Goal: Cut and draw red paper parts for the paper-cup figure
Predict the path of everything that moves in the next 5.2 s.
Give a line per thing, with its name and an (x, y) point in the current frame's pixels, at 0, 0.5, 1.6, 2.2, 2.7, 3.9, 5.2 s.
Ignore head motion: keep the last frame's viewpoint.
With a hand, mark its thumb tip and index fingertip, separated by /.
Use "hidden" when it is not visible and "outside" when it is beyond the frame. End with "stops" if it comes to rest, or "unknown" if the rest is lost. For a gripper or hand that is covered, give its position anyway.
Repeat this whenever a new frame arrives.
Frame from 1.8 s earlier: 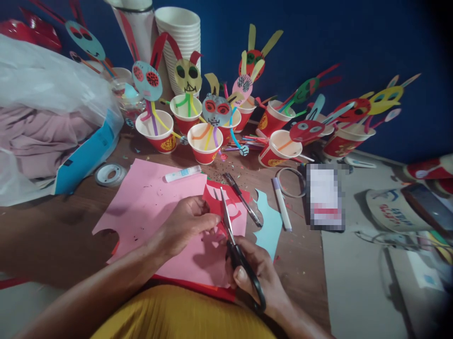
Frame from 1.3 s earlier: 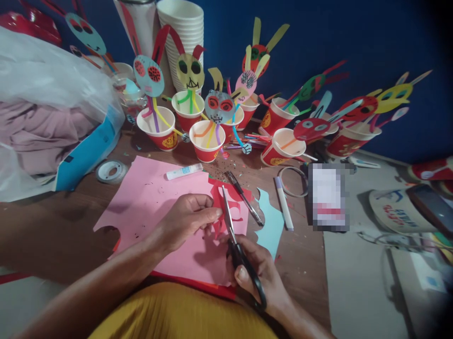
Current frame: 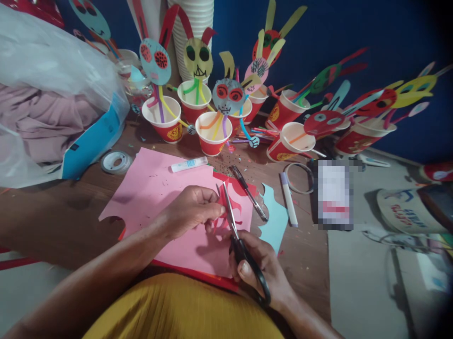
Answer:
red paper scrap: (225, 213) (231, 207) stops
left hand: (223, 210)/(217, 216) (232, 212)/(224, 221) (225, 213)/(224, 220) (230, 209)/(226, 216) (225, 211)/(224, 217) (230, 207)/(227, 214) (226, 211)/(221, 217)

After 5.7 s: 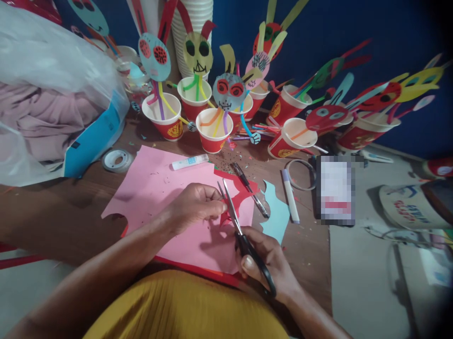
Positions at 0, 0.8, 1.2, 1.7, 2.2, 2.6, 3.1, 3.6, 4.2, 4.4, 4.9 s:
black-handled scissors: (240, 232) (241, 229) (243, 227) (241, 231) (241, 232) (241, 232) (240, 233) (238, 233) (238, 234) (238, 234) (271, 216)
left hand: (226, 209)/(223, 213) (233, 207)/(227, 214) (230, 204)/(229, 209) (227, 209)/(226, 214) (227, 209)/(225, 214) (227, 212)/(224, 214) (226, 213)/(224, 216) (224, 212)/(221, 214) (221, 213)/(220, 215) (221, 213)/(221, 216) (220, 188)/(226, 193)
right hand: (238, 261)/(229, 240) (238, 261)/(232, 235) (241, 259)/(233, 234) (239, 262)/(228, 237) (240, 262)/(230, 240) (238, 263)/(228, 238) (238, 264)/(228, 239) (240, 267)/(227, 241) (237, 269)/(227, 242) (238, 267)/(227, 240) (270, 232)/(266, 206)

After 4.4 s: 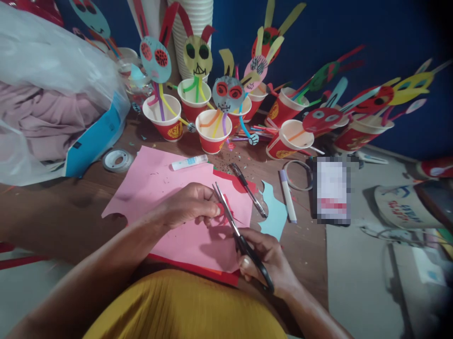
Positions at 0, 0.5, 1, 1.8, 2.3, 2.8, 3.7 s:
black-handled scissors: (237, 233) (260, 209) (284, 216) (273, 216) stops
small red paper circle: hidden hidden (217, 182) (217, 186) (194, 195) stops
left hand: (220, 212)/(220, 215) (220, 188)/(225, 193) (210, 182)/(226, 181) (215, 191)/(221, 188) (175, 189)/(180, 185) (198, 220)/(201, 224) (217, 212)/(229, 195)
right hand: (237, 265)/(226, 239) (268, 231)/(265, 206) (301, 256)/(295, 230) (292, 263)/(287, 250) unknown

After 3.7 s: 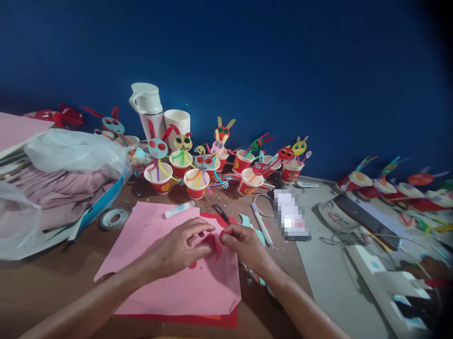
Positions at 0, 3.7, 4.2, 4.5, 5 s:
red paper scrap: (216, 240) (138, 146) (140, 156) (141, 155) (144, 160)
left hand: (209, 245)/(216, 229) (140, 148)/(138, 148) (142, 153)/(144, 147) (144, 154)/(145, 150) (143, 153)/(146, 150)

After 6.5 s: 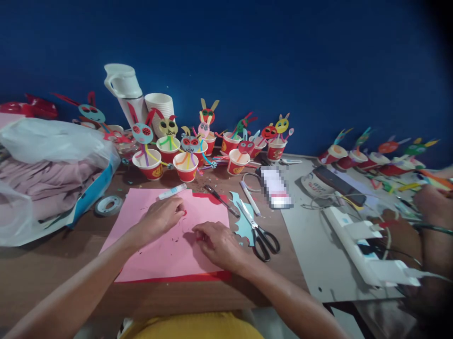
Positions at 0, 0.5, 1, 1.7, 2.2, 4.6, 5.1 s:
small red paper circle: (184, 213) (197, 210) (204, 220) (202, 224) (202, 226) (204, 233) (204, 233)
left hand: (183, 210)/(179, 216) (198, 210)/(199, 204) (204, 218)/(202, 218) (198, 221)/(197, 228) (200, 230)/(199, 235) (211, 275)/(208, 248) (211, 277)/(209, 250)
right hand: (204, 241)/(193, 232) (208, 225)/(205, 225) (209, 220)/(209, 222) (215, 218)/(212, 222) (212, 222)/(206, 223) (216, 217)/(214, 220) (212, 225)/(212, 226)

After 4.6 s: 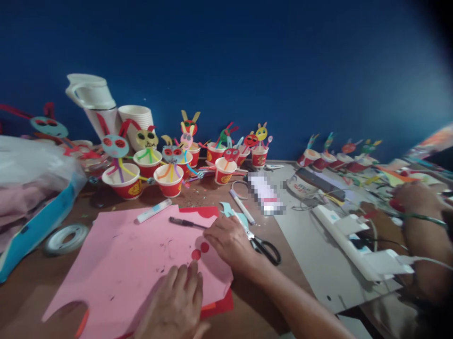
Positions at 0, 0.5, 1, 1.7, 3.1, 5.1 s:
small red paper circle: (205, 247) (205, 247) (205, 247) (205, 247) (203, 267) (205, 267)
black pen: (189, 223) (189, 223) (189, 223) (189, 223) (189, 223) (186, 234)
right hand: (209, 233)/(207, 237) (205, 243)/(206, 245) (206, 245)/(206, 246) (210, 240)/(206, 243) (206, 253)/(207, 261) (214, 224)/(211, 222)

